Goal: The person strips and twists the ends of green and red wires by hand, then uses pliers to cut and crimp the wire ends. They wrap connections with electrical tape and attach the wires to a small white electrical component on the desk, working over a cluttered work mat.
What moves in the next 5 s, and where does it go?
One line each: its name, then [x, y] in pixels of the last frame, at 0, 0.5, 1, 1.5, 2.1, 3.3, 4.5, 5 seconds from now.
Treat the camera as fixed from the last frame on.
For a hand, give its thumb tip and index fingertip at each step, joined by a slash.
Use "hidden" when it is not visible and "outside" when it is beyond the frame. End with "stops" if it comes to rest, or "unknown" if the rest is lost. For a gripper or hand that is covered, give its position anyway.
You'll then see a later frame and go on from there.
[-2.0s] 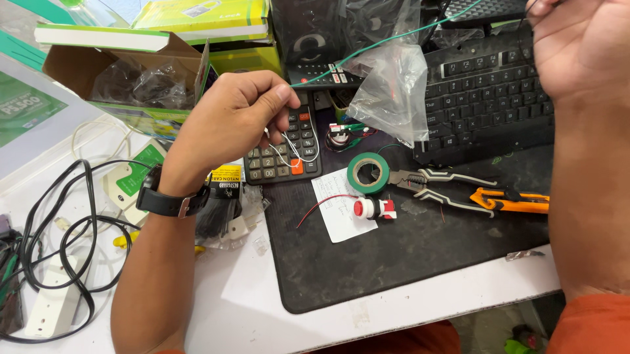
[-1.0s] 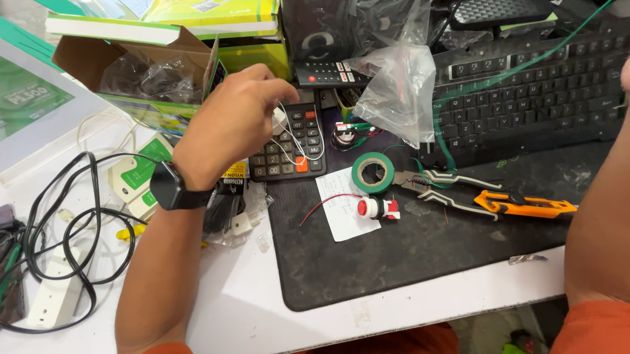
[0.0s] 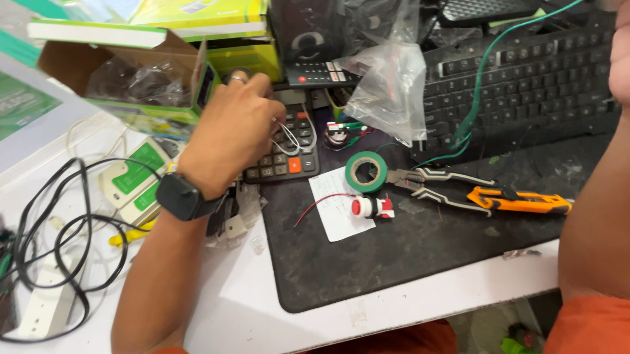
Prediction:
thin green wire: [482, 64] [582, 86] [561, 87] [524, 115] [477, 151] hidden outside outside
small clear plastic bag: [390, 88] [390, 88] [390, 88] [390, 88] [414, 82] hidden hidden hidden
left hand: [267, 122]/[279, 119] [316, 133]/[314, 130] [321, 137]/[317, 132] [273, 76]/[275, 71] [249, 66]/[245, 72] outside outside outside
right hand: outside/[584, 6] [624, 38]/[599, 43] [569, 65]/[555, 64] [398, 123]/[423, 66] [427, 64]/[452, 39] outside outside outside

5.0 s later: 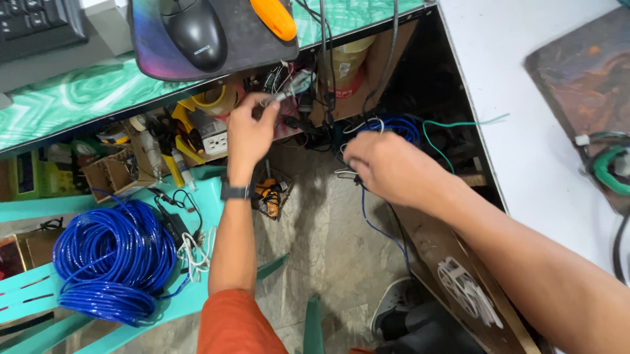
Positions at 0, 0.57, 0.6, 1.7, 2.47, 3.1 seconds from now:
thin green wire: [428, 128] [560, 185] [579, 202] hidden hidden hidden
bundle of white, grey and green wires: [288, 90] [445, 187] [474, 199] hidden hidden hidden
left hand: [274, 103]/[269, 99] [408, 207]/[403, 198] [433, 218]/[429, 208] unknown
right hand: [356, 163]/[350, 160] [542, 225]/[531, 208] [590, 244]/[574, 224] unknown

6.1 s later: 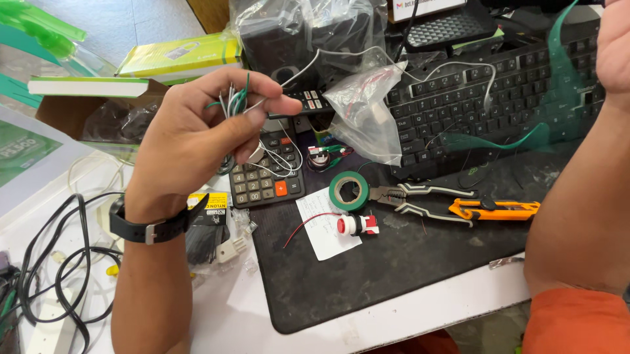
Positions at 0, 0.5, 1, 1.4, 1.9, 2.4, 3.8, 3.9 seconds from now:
thin green wire: hidden [438, 147] [394, 158] [398, 158] [398, 160] [388, 143] [531, 40] [500, 43]
bundle of white, grey and green wires: [234, 110] [289, 119] [288, 116] [302, 115] [315, 102] [325, 123] [90, 120] outside
left hand: [259, 117]/[273, 97] [321, 118]/[323, 109] [334, 125]/[317, 110] [312, 130]/[330, 94] [322, 122]/[323, 64] [347, 133]/[323, 63] [126, 138]/[140, 135] [39, 78]/[69, 100]

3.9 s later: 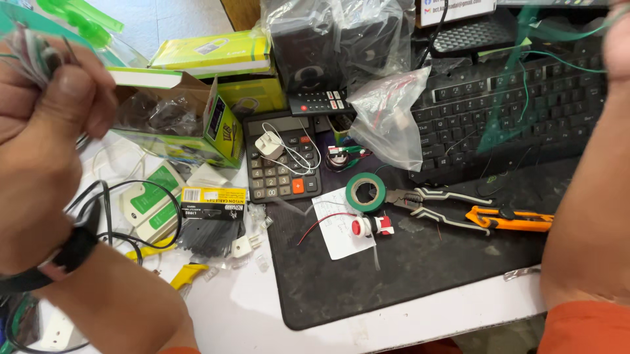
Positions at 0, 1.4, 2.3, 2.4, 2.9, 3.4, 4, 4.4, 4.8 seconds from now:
thin green wire: [527, 54] [436, 105] [385, 106] [384, 106] [391, 93] [425, 100] [352, 142] [310, 145] [312, 159]
bundle of white, grey and green wires: [37, 57] [261, 91] [316, 159] [318, 160] [320, 130] [336, 137] [297, 139] [172, 190] [190, 190]
left hand: [86, 70]/[110, 92] [258, 52]/[288, 80] [292, 172]/[320, 152] [293, 169]/[319, 152] [301, 135]/[312, 127] [333, 147]/[339, 138] [288, 158]/[291, 157] [169, 189]/[171, 178] [205, 196]/[190, 184]
right hand: outside/[572, 5] [337, 167]/[324, 127] [356, 112]/[358, 113] [355, 116]/[357, 116] [362, 103]/[362, 94] [342, 175]/[318, 107] [329, 146]/[315, 114] [314, 153]/[299, 147] [319, 161]/[308, 154]

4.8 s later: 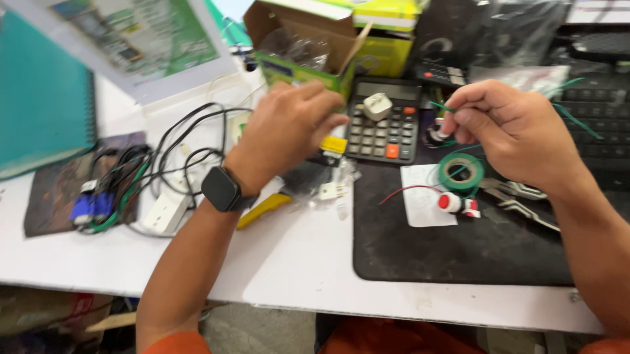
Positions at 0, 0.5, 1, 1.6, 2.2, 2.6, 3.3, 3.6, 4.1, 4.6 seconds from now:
thin green wire: [453, 113] [572, 166] outside outside [623, 142] [618, 147] [620, 150] [617, 151] [612, 147] [618, 148]
bundle of white, grey and green wires: [337, 117] [402, 116] [501, 115] stops
left hand: [343, 123]/[335, 108] [597, 132]/[605, 122] outside outside outside outside outside outside outside outside
right hand: [461, 115]/[450, 107] [589, 140]/[591, 131] outside outside outside outside outside outside outside outside

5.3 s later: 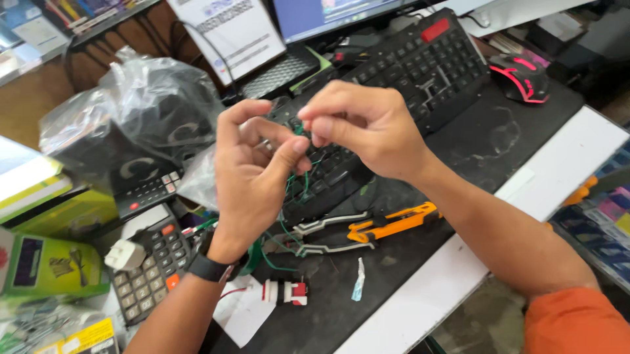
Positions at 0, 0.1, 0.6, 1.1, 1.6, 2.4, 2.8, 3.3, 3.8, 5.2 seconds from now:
thin green wire: [300, 148] [310, 151] [325, 152] [247, 176] [248, 172] [195, 194] [269, 219] [286, 231] [300, 211] [293, 203]
grey and black pliers: [320, 236] [320, 236] [320, 236] [320, 236] [307, 228] [304, 180] [328, 131] [341, 121] [336, 116] [322, 157]
green electrical tape roll: [250, 256] [250, 256] [250, 256] [250, 256] [227, 249] [225, 242] [225, 242] hidden hidden hidden
left hand: [302, 143]/[273, 107] [311, 154]/[285, 114] [319, 162]/[319, 163] [237, 126]/[234, 114] [192, 121]/[181, 104] [108, 156]/[108, 144] [277, 166]/[272, 158] [311, 173]/[307, 164] [295, 165]/[294, 154] [291, 162]/[284, 149]
right hand: [322, 126]/[307, 112] [325, 143]/[316, 132] [335, 137]/[332, 141] [332, 260]/[333, 224] [327, 243]/[331, 226] [324, 205]/[312, 201] [330, 171]/[316, 158] [332, 164]/[328, 158] [336, 154]/[330, 151] [338, 196]/[317, 179]

